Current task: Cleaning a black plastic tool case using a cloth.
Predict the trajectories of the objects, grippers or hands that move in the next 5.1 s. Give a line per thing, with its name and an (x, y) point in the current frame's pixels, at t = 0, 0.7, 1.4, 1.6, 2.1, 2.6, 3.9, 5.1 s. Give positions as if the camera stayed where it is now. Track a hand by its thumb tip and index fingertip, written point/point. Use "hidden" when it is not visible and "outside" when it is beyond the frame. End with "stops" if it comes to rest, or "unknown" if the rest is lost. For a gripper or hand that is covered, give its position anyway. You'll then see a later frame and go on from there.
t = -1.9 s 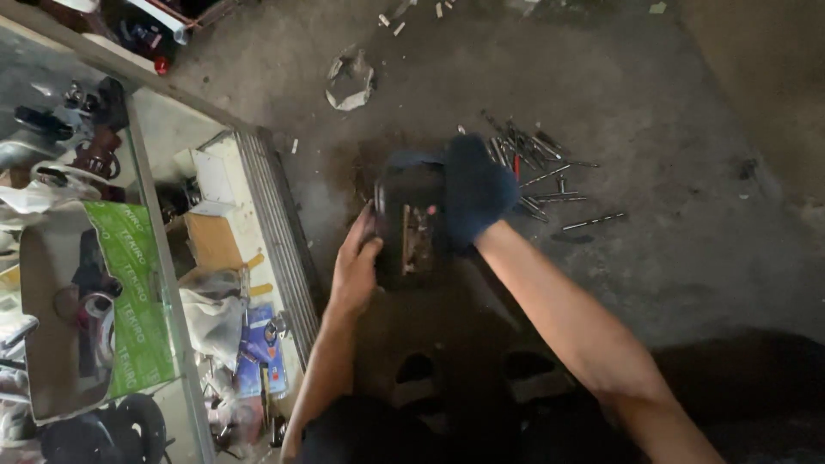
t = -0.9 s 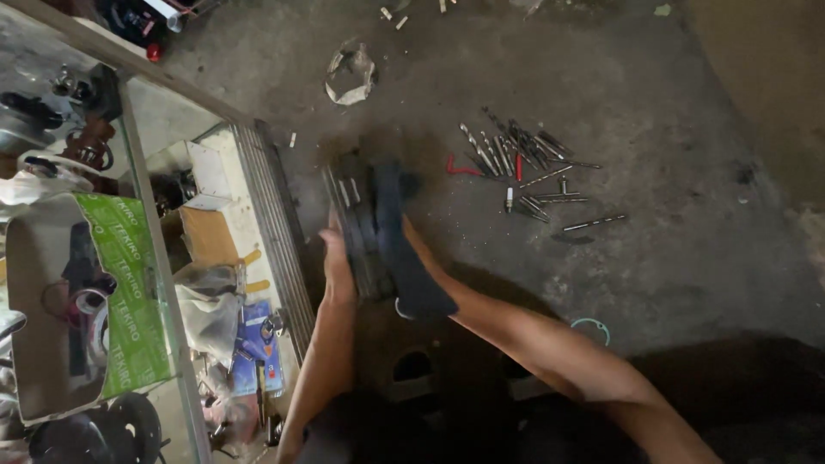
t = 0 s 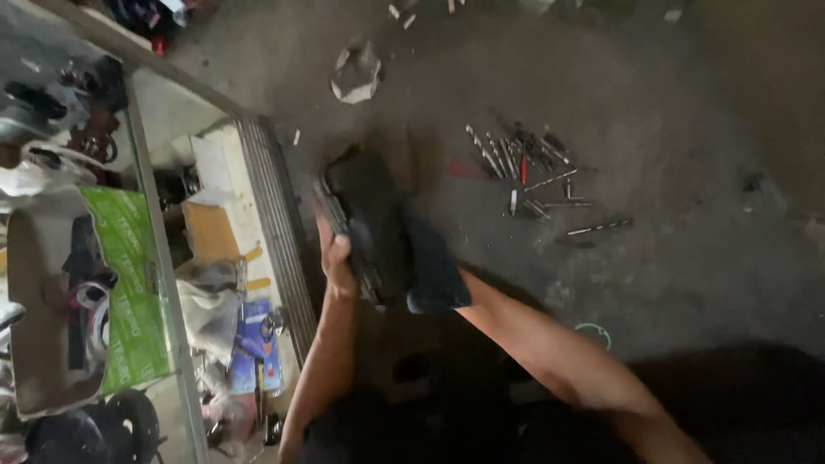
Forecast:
black plastic tool case: (365, 226) (369, 193) (391, 168) (374, 178) (419, 201) (464, 265) (434, 214) (422, 197)
blue cloth: (433, 268) (447, 213) (456, 228) (446, 197) (504, 183) (531, 192) (502, 210) (456, 222)
left hand: (333, 233)/(322, 181) (341, 210)/(338, 194) (356, 195)/(333, 175) (363, 203)/(353, 178) (417, 232)/(410, 207) (446, 268)/(426, 214) (439, 241)/(404, 178) (428, 216)/(410, 192)
right hand: (440, 183)/(426, 175) (433, 175)/(431, 166) (423, 192)/(400, 179) (423, 174)/(412, 145) (503, 125)/(470, 136) (472, 160)/(480, 155) (497, 156)/(480, 170) (433, 237)/(440, 203)

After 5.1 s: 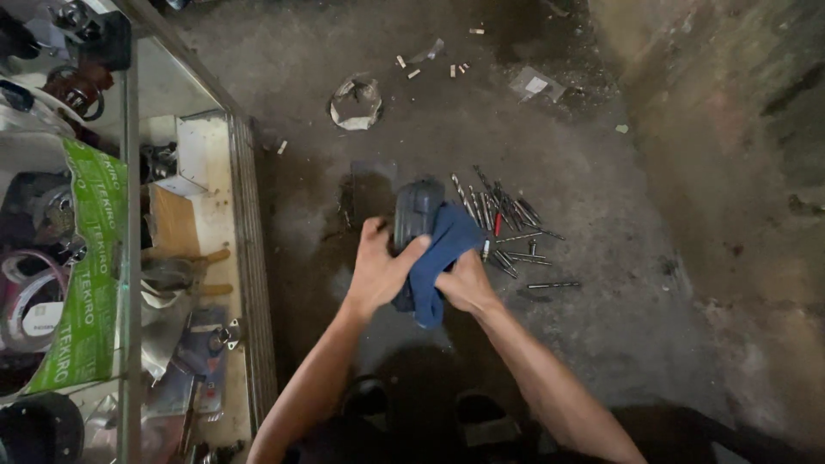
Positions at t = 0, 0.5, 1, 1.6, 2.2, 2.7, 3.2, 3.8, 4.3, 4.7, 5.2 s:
black plastic tool case: (418, 226) (428, 226) (431, 233) (435, 233) (438, 264) (406, 233) (447, 194) (440, 211) (467, 130) (408, 98) (393, 114)
blue cloth: (445, 254) (462, 244) (464, 245) (476, 246) (514, 270) (557, 232) (493, 181) (458, 228) (495, 106) (426, 161) (400, 179)
left hand: (425, 244)/(406, 219) (426, 243)/(412, 193) (415, 282)/(407, 194) (404, 275)/(397, 193) (359, 192)/(352, 156) (377, 189)/(379, 180) (414, 217)/(400, 183) (395, 189)/(410, 163) (469, 104)/(454, 37) (391, 77)/(379, 50) (370, 97)/(362, 78)
right hand: (421, 265)/(431, 234) (449, 237)/(453, 215) (450, 234)/(458, 216) (470, 234)/(453, 219) (497, 217)/(467, 210) (569, 182)/(526, 179) (480, 192)/(472, 173) (414, 236)/(403, 202) (497, 95)/(475, 96) (425, 144)/(418, 162) (402, 171)/(403, 178)

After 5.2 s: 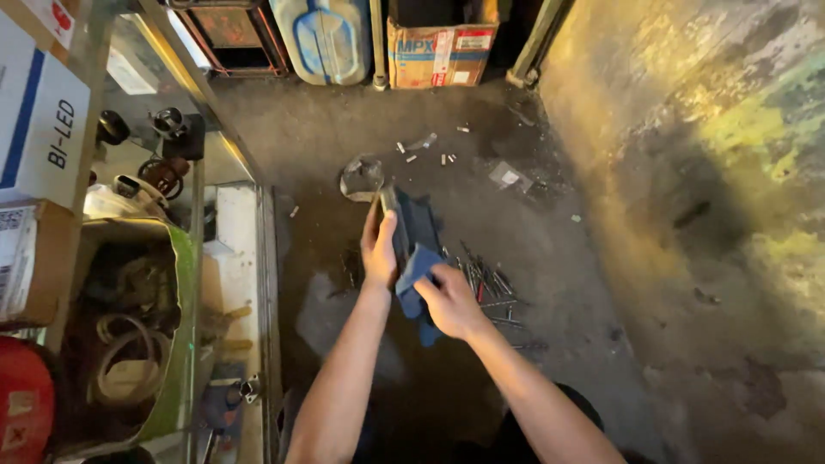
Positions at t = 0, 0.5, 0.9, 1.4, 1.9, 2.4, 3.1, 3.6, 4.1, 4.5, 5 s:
black plastic tool case: (410, 229) (420, 238) (447, 236) (439, 231) (470, 272) (460, 301) (419, 273) (394, 272) (406, 268) (395, 264) (379, 249)
blue cloth: (416, 286) (421, 286) (476, 281) (451, 290) (499, 264) (460, 261) (457, 238) (451, 260) (433, 249) (445, 245) (410, 282)
left hand: (390, 213)/(382, 192) (389, 208)/(401, 200) (447, 262)/(412, 186) (411, 236)/(428, 212) (482, 317)/(456, 209) (467, 281)/(437, 205) (414, 295)/(424, 253) (411, 264)/(439, 241) (409, 240)/(443, 228) (405, 239)/(438, 226) (391, 228)/(425, 217)
right hand: (419, 281)/(418, 285) (417, 308)/(416, 293) (473, 260)/(469, 258) (428, 291)/(432, 253) (496, 232)/(482, 231) (460, 265)/(448, 267) (450, 251)/(455, 227) (453, 234)/(462, 209) (427, 236)/(431, 215) (444, 242)/(442, 213) (424, 321)/(416, 298)

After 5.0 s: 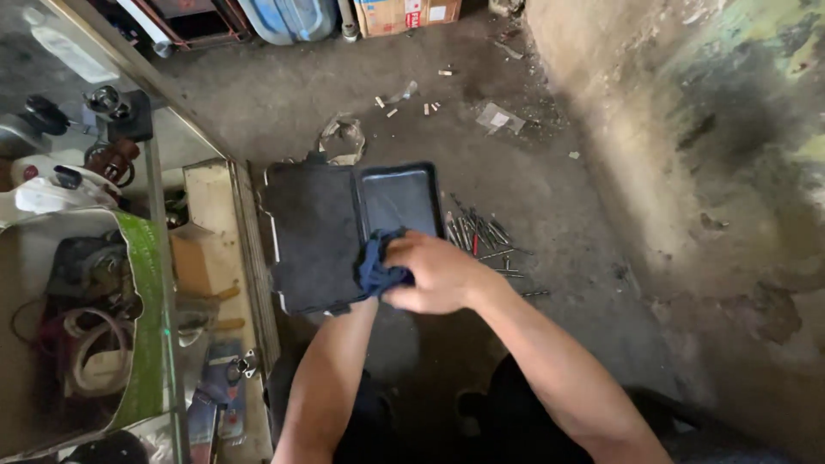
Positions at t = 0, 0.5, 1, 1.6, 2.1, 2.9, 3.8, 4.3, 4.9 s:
black plastic tool case: (355, 232) (405, 171) (436, 202) (462, 243) (453, 214) (393, 174) (414, 171) (417, 179) (423, 158)
blue cloth: (379, 263) (417, 225) (404, 256) (417, 253) (413, 275) (531, 186) (456, 169) (444, 168) (411, 191)
left hand: (363, 209)/(399, 193) (357, 209)/(393, 186) (371, 215)/(410, 208) (409, 212)/(427, 226) (401, 225)/(405, 226) (364, 199)/(372, 190) (393, 211)/(393, 198) (392, 212)/(398, 203) (380, 210)/(383, 195)
right hand: (397, 301)/(387, 278) (408, 254)/(416, 234) (399, 273)/(394, 262) (421, 278)/(417, 259) (439, 297)/(420, 294) (555, 187)/(543, 154) (437, 191)/(460, 161) (443, 191)/(448, 171) (418, 223)/(421, 204)

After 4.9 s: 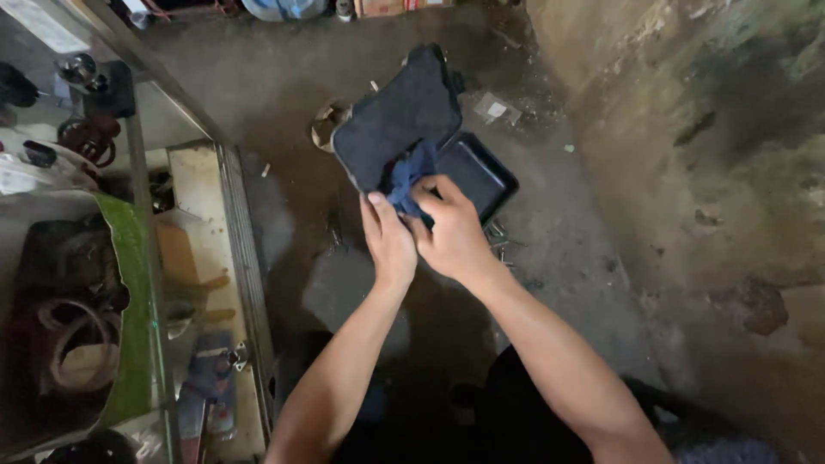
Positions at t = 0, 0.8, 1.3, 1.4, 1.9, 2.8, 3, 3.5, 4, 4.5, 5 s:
black plastic tool case: (423, 144) (418, 162) (425, 162) (423, 160) (413, 175) (391, 166) (349, 152) (336, 134) (353, 136) (404, 170) (409, 172)
blue cloth: (411, 178) (405, 184) (418, 182) (401, 191) (445, 153) (403, 263) (460, 212) (428, 193) (440, 181) (491, 144) (479, 150)
left hand: (377, 197)/(379, 181) (360, 197)/(384, 178) (377, 199)/(388, 181) (376, 201)/(392, 185) (363, 197)/(375, 173) (325, 182)/(360, 175) (300, 185)/(322, 180) (292, 199)/(310, 182) (383, 188)/(361, 171) (423, 226)/(406, 206) (415, 227)/(399, 207)
right hand: (417, 212)/(421, 191) (414, 225)/(414, 193) (423, 215)/(429, 190) (412, 227)/(416, 200) (452, 181)/(462, 156) (429, 288)/(424, 275) (474, 240)/(470, 227) (459, 179)/(434, 170) (428, 194)/(441, 176) (479, 149)/(491, 157) (475, 150)/(484, 164)

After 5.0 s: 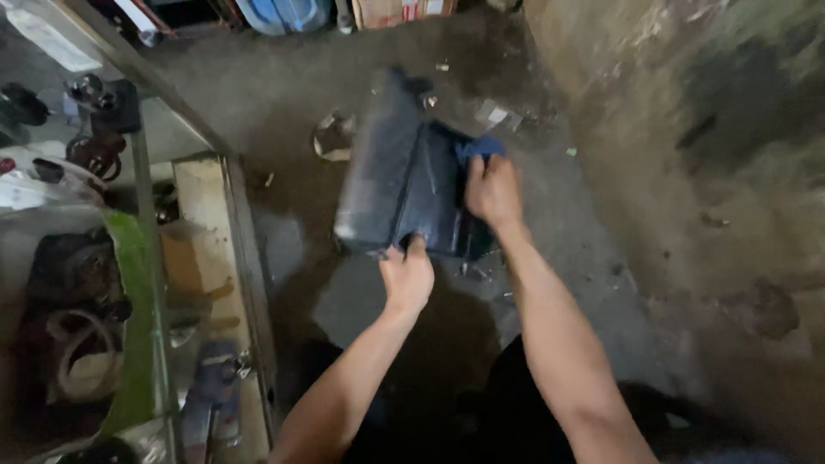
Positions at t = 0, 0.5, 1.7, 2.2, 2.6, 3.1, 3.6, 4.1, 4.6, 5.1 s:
black plastic tool case: (410, 178) (413, 167) (432, 189) (430, 190) (442, 201) (394, 174) (413, 170) (386, 155) (404, 157) (370, 156)
blue cloth: (480, 155) (492, 172) (484, 187) (486, 176) (483, 179) (468, 198) (474, 182) (485, 186) (483, 193) (460, 164)
left hand: (417, 232)/(400, 213) (383, 198)/(398, 198) (381, 198)/(386, 234) (382, 198)/(391, 225) (401, 210)/(400, 233) (349, 186)/(360, 215) (358, 195)/(368, 226) (338, 195)/(358, 212) (359, 203)/(366, 197) (331, 185)/(345, 210)
right hand: (475, 155)/(485, 169) (496, 160)/(504, 160) (480, 193)/(486, 193) (477, 193)/(490, 182) (473, 188)/(485, 183) (468, 197)/(477, 196) (467, 186)/(466, 186) (520, 151)/(487, 150) (513, 147)/(494, 169) (450, 199)/(473, 191)

